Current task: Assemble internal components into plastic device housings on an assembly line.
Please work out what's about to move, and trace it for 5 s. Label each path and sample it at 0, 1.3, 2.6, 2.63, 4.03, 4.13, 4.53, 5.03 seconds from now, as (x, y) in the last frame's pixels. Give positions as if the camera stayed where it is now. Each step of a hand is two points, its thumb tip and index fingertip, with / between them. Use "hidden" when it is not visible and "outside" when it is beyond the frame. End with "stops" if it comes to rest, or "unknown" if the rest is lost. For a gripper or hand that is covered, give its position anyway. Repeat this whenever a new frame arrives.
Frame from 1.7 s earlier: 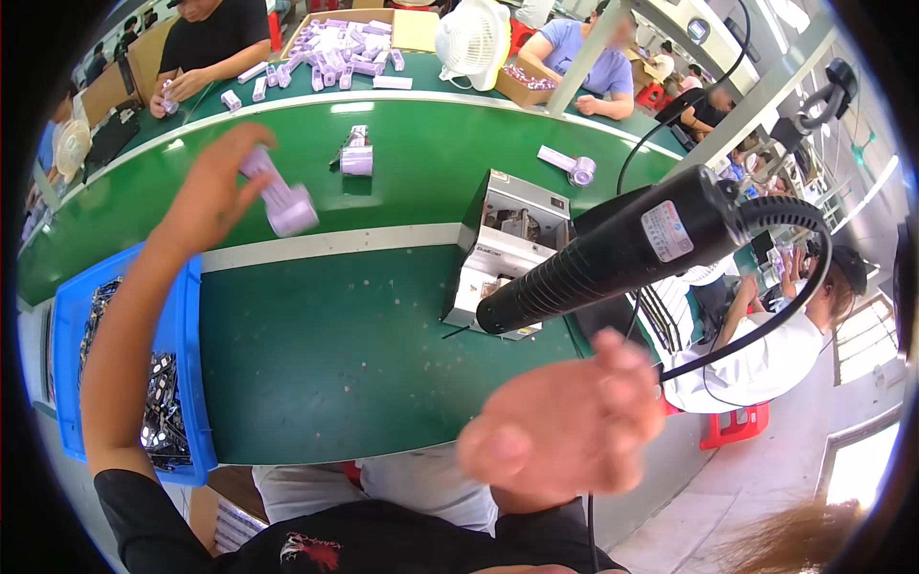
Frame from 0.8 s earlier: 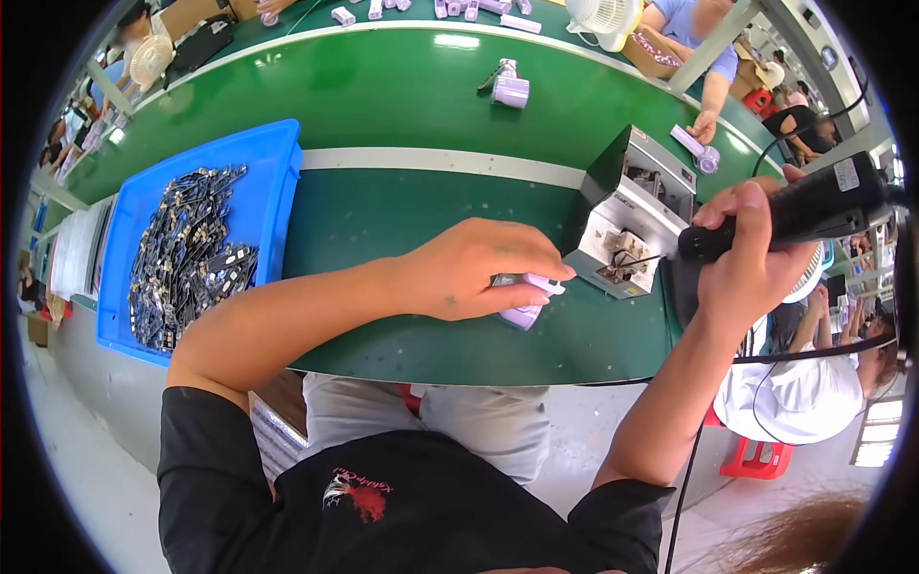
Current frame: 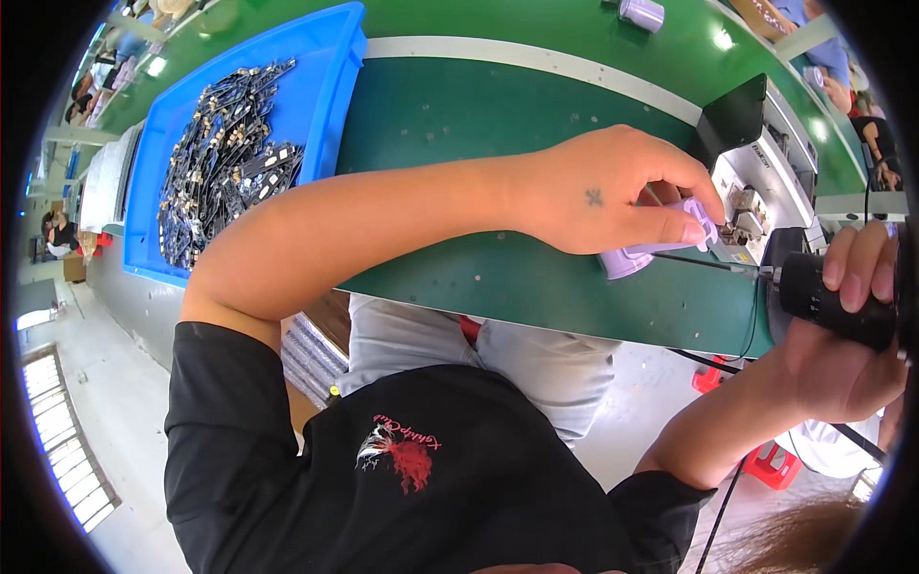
purple plastic device housing: (653, 244) (659, 248) (454, 193) (457, 188) (541, 151) (543, 155) stops
black electric screwdriver: (847, 297) (841, 264) (852, 256) stops
narrow black circuit board: hidden hidden hidden hidden (525, 93) (533, 96) (554, 115) (557, 123)
left hand: (689, 237)/(708, 223) (689, 245)/(704, 228) (340, 88)/(342, 58) (317, 108)/(314, 81) (518, 131)/(534, 102) (522, 134)/(536, 102) (524, 143)/(547, 117) (522, 149)/(542, 129)

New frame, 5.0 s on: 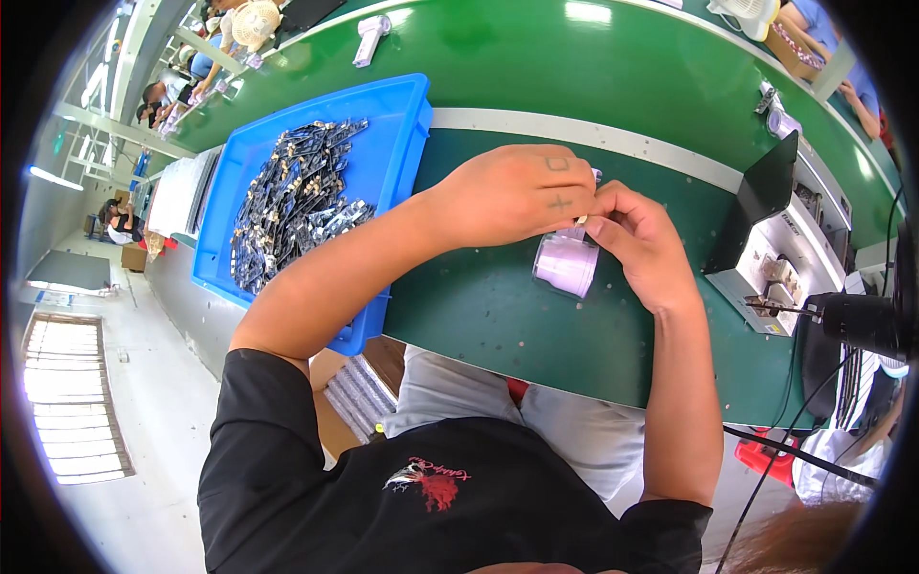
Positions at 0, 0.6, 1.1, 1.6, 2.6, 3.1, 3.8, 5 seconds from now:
purple plastic device housing: (569, 253) (569, 254) (567, 242) (586, 28) (735, 78) stops
purple plastic device housing: (370, 37) (370, 37) (370, 37) (370, 37) (436, 11) (660, 301) (665, 317) (680, 325)
black electric screwdriver: (864, 321) (864, 321) (864, 321) (864, 321) (864, 321) hidden hidden (844, 331)
narrow black circuit board: (580, 220) (558, 180) (542, 153) (615, 105) (714, 51) stops
left hand: (568, 227)/(584, 210) (572, 215)/(595, 198) (554, 278)/(583, 228) (586, 66)/(596, 23) (442, 5)/outside (697, 263)/(694, 249) (688, 313)/(712, 299) (713, 315)/(726, 308)
right hand: (587, 223)/(589, 225) (586, 214)/(586, 217) (623, 182)/(626, 203) (626, 184)/(631, 207) (596, 221)/(609, 226) unknown

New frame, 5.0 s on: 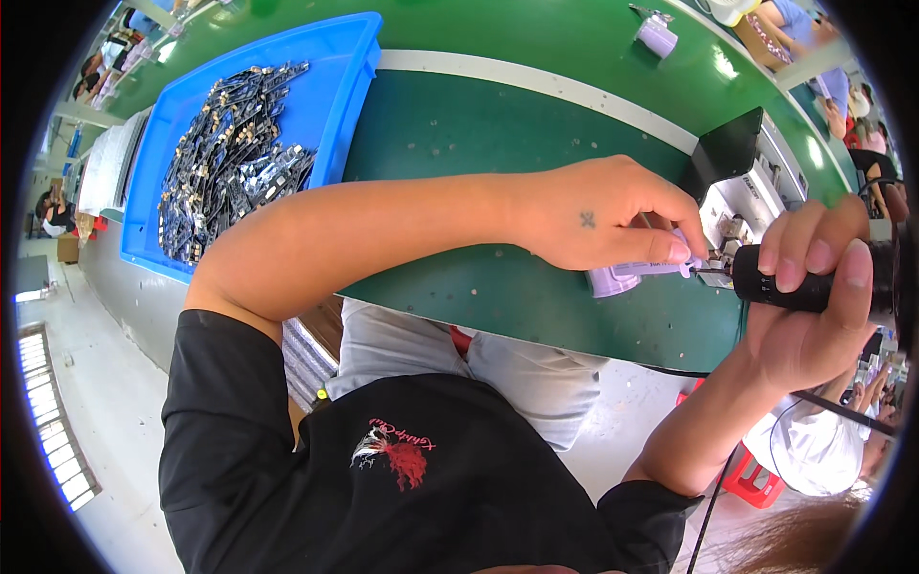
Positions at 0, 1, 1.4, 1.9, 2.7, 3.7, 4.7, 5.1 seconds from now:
purple plastic device housing: (639, 270) (641, 261) (571, 258) (489, 185) (503, 178) (545, 158) (552, 152) (568, 137)
black electric screwdriver: (821, 278) (846, 269) stops
narrow black circuit board: hidden hidden hidden hidden (233, 78) (496, 160) (535, 124) (527, 81)
left hand: (677, 260)/(687, 255) (645, 202)/(669, 209) (566, 163)/(594, 161) (399, 90)/(407, 76) (246, 77)/(231, 81) (546, 146)/(546, 128) (551, 150)/(548, 132) (568, 179)/(564, 128)
right hand: (856, 260)/(855, 201) (852, 356)/(880, 344) (576, 229)/(581, 204) (523, 154)/(523, 153) (538, 145)/(539, 144) (554, 144)/(566, 140) (561, 144)/(569, 142) (610, 127)/(611, 124)

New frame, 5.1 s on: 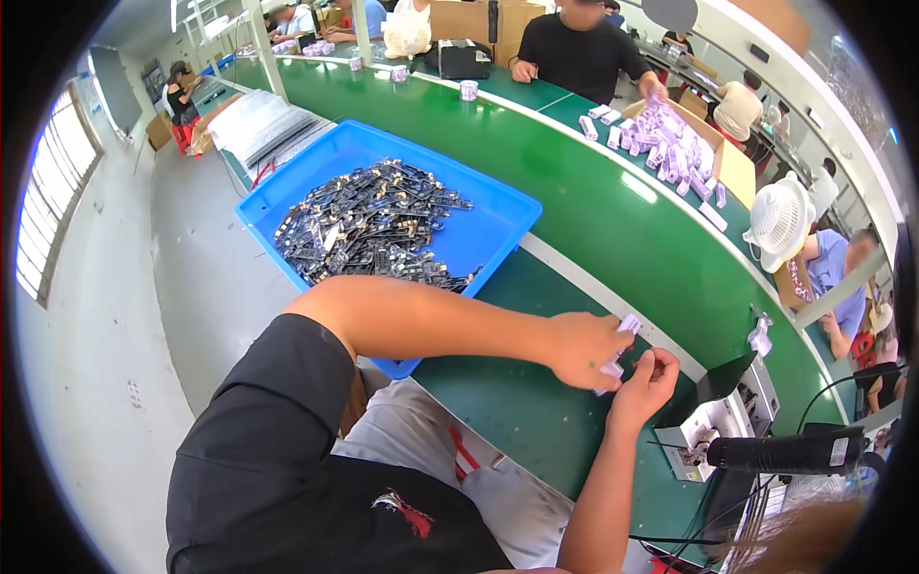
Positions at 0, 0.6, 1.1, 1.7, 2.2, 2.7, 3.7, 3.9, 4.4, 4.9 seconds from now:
purple plastic device housing: (617, 352) (634, 282) (658, 250) stops
narrow black circuit board: (630, 325) (669, 301) (703, 278) stops
left hand: (608, 381)/(619, 345) (626, 305)/(639, 269) (679, 315)/(691, 309) outside outside (499, 553)/(527, 533) (403, 385)/(393, 361) (402, 383)/(397, 361) (407, 378)/(407, 366) (417, 406)/(413, 392)
right hand: (649, 353)/(650, 351) (648, 349)/(644, 352) (639, 351)/(637, 356) (641, 347)/(638, 352) (645, 347)/(642, 351) (630, 345)/(629, 351) (602, 340)/(606, 347) (605, 338)/(607, 350) (595, 340)/(599, 356) (601, 349)/(606, 361)

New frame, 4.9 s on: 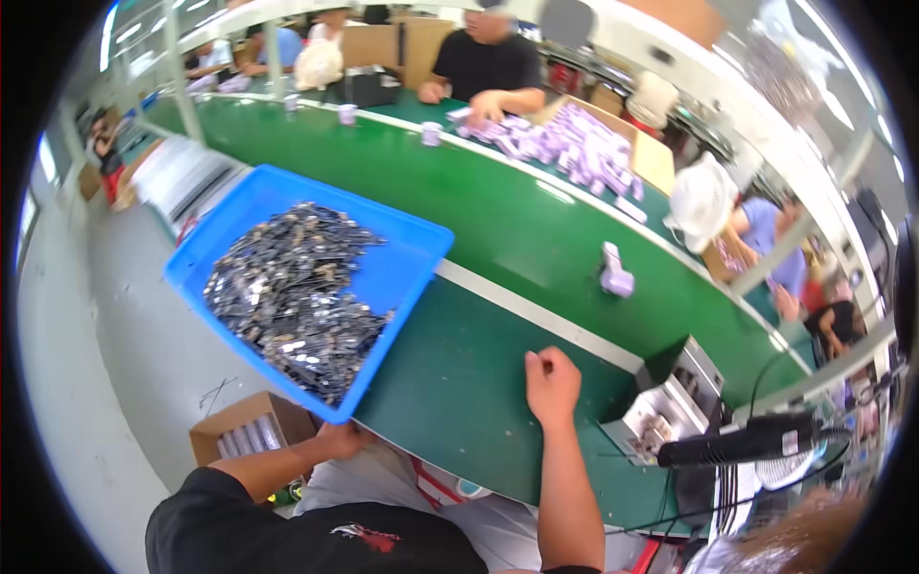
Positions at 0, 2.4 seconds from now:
right hand: (533, 356)/(539, 366) (784, 537)/(789, 527)

